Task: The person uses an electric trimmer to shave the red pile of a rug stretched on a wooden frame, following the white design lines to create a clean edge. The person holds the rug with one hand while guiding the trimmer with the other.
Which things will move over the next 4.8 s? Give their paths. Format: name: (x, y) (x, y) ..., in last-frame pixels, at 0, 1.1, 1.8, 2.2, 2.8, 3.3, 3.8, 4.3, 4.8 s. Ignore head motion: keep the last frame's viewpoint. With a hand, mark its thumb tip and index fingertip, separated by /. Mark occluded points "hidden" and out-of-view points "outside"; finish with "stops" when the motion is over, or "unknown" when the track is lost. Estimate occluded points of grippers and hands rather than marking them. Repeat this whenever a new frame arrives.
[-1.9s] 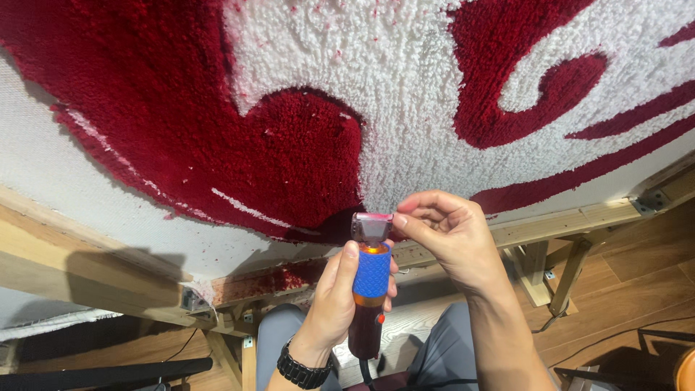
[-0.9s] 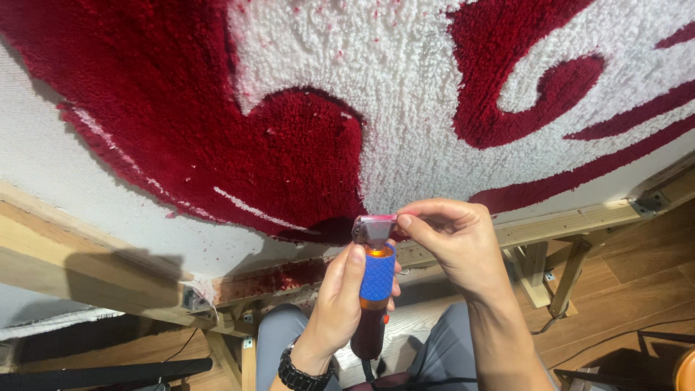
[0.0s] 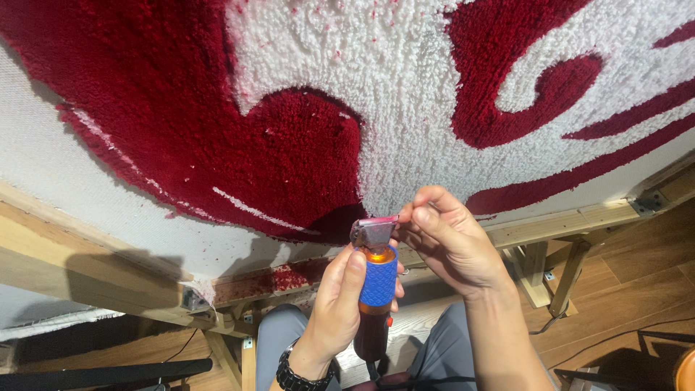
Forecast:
electric trimmer with blue grip: (377, 287) (372, 270) (378, 276) (372, 269) (351, 252) (367, 254) (383, 237) stops
left hand: (358, 255)/(393, 247) (407, 271)/(372, 243) (352, 246)/(388, 236) (338, 233)/(372, 208) (314, 217)/(359, 215) (355, 242)/(369, 230) (385, 238)/(355, 250) (377, 233)/(348, 225) (376, 241)/(349, 222)
right hand: (419, 215)/(417, 203) (412, 248)/(396, 222) (375, 251)/(379, 218) (380, 244)/(376, 219) (378, 276)/(357, 267) (366, 294)/(361, 261) (381, 254)/(380, 230) (383, 244)/(374, 228) (384, 245)/(380, 231)

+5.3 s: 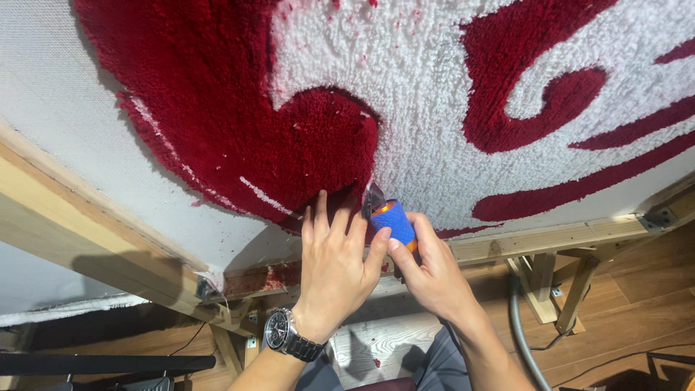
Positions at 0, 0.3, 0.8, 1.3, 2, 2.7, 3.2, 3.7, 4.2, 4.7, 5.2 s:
electric trimmer with blue grip: (395, 227) (397, 222) (396, 218) (396, 212) (395, 208) (396, 208) (397, 203) (398, 200) (397, 201) (398, 197) (399, 194)
left hand: (386, 234)/(362, 225) (385, 229)/(362, 229) (386, 224)/(364, 226) (386, 219)/(363, 225) (386, 215)/(363, 220) (385, 215)/(364, 219) (385, 210)/(365, 215) (386, 209)/(367, 201) (385, 208)/(364, 213) (384, 204)/(364, 210) (386, 204)/(367, 194)
right hand: (391, 241)/(392, 230) (391, 236)/(392, 227) (392, 231)/(391, 222) (393, 226)/(395, 225) (393, 221)/(394, 221) (393, 222)/(392, 220) (394, 217)/(394, 216) (396, 214)/(394, 211) (394, 214)/(395, 218) (394, 210)/(399, 216) (398, 209)/(395, 208)

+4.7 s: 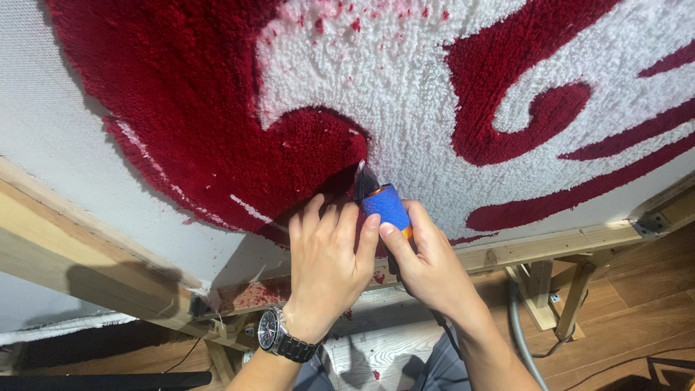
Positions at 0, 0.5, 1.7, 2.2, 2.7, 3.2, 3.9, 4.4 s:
left hand: (374, 221)/(355, 226) (376, 221)/(358, 210) (378, 220)/(357, 226) stops
right hand: (385, 226)/(390, 232) (389, 225)/(386, 223) (388, 224)/(388, 224) (391, 226)/(390, 221) (389, 227)/(391, 228) (389, 222)/(393, 226) (390, 217)/(396, 223) (392, 223)/(394, 218)

